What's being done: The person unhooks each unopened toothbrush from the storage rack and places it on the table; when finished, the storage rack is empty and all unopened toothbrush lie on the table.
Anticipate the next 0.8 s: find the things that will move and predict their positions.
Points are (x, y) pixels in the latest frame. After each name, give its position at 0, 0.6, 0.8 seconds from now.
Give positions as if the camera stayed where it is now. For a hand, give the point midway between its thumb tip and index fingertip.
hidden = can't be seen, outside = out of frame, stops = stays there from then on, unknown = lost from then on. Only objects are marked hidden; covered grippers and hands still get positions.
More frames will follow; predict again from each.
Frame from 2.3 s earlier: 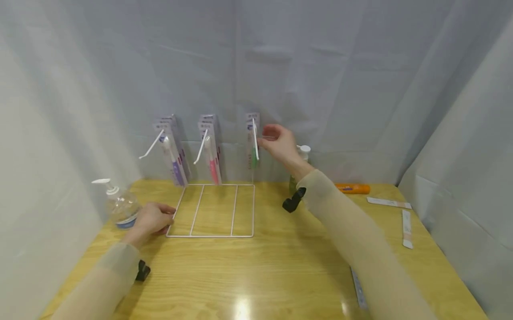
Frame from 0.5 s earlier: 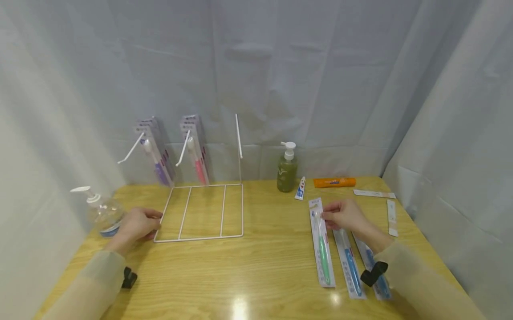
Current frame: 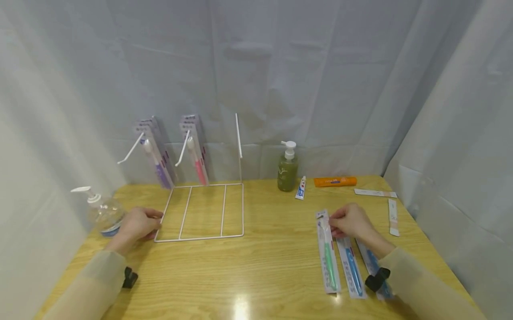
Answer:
right hand: (320, 219) (284, 193) unknown

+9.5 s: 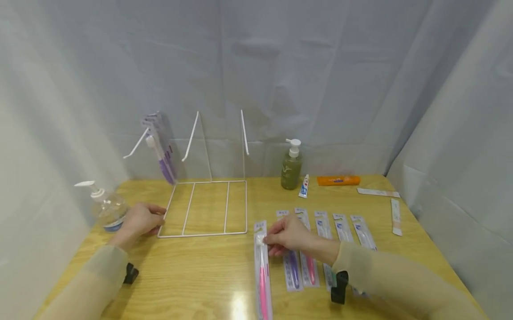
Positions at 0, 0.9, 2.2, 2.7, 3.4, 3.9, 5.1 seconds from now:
packaged purple toothbrush: (158, 155) (158, 155) (162, 156) (196, 218) (231, 281) stops
left hand: (160, 214) (161, 214) (156, 155) (192, 202) (222, 270) (167, 177) (158, 148)
right hand: (257, 238) (254, 231) (238, 203) stops

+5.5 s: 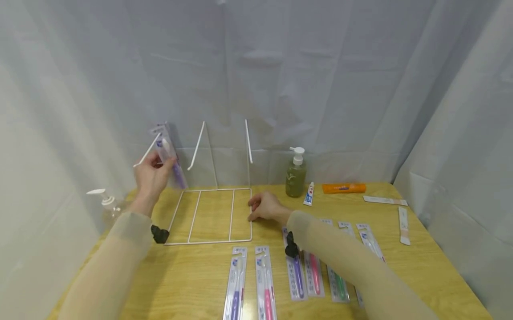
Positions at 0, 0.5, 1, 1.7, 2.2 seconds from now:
packaged purple toothbrush: (170, 158) (181, 174) (202, 273) (209, 287) (209, 287)
left hand: (169, 156) (179, 169) (205, 252) (183, 221) (155, 147)

